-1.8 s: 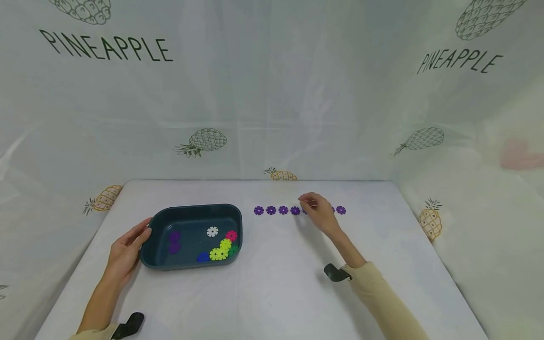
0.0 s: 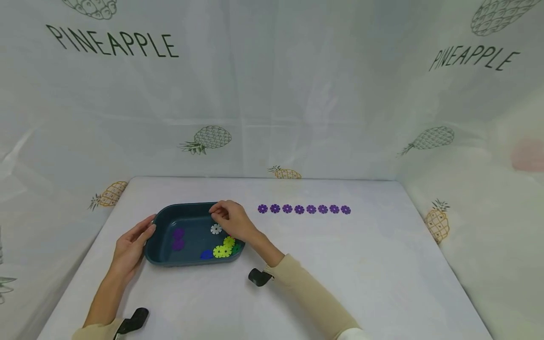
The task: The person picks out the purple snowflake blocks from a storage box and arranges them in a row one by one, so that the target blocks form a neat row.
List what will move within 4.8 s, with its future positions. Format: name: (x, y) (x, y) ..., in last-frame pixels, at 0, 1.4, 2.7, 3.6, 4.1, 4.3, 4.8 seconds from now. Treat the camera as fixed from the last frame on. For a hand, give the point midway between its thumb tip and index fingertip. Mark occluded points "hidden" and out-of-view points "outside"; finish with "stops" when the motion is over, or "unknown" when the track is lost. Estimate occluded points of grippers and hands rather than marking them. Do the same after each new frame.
purple snowflake block: (178, 234) (178, 235) (171, 250) (167, 254) (174, 244) (183, 241) (198, 233)
right hand: (210, 217) (172, 238) (171, 250) (165, 255) (172, 246) (179, 242) (196, 236)

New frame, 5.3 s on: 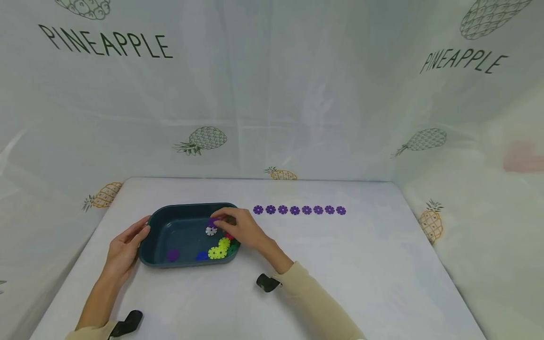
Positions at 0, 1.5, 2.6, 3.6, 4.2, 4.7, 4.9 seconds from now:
purple snowflake block: (211, 223) (289, 211) (343, 207) (352, 209) stops
right hand: (211, 224) (293, 211) (349, 208) (359, 209) (361, 206) (343, 201) (333, 198)

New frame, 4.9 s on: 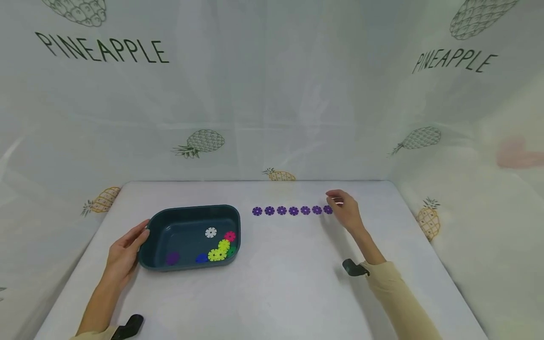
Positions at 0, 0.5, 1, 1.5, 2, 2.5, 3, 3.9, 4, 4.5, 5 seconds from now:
purple snowflake block: (173, 258) (173, 258) (173, 258) (173, 258) (173, 258) (173, 258) (171, 255) (173, 253) (176, 251) (192, 242) (210, 222)
right hand: (331, 198) (300, 196) (265, 200) (233, 207) (206, 221) (181, 238) (165, 258) (167, 258) (168, 256) (187, 246) (208, 224)

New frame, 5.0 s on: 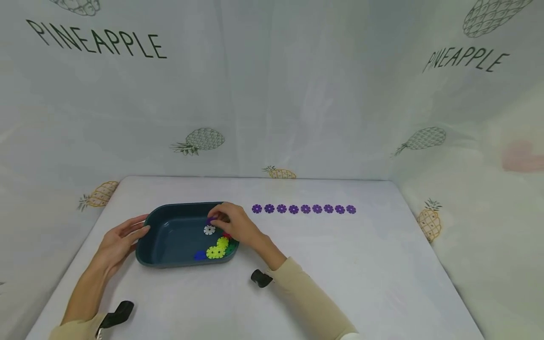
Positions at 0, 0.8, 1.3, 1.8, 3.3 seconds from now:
purple snowflake block: (210, 221) (251, 206) (273, 206) (303, 204) (362, 208)
right hand: (208, 223) (250, 208) (275, 206) (305, 205) (368, 209)

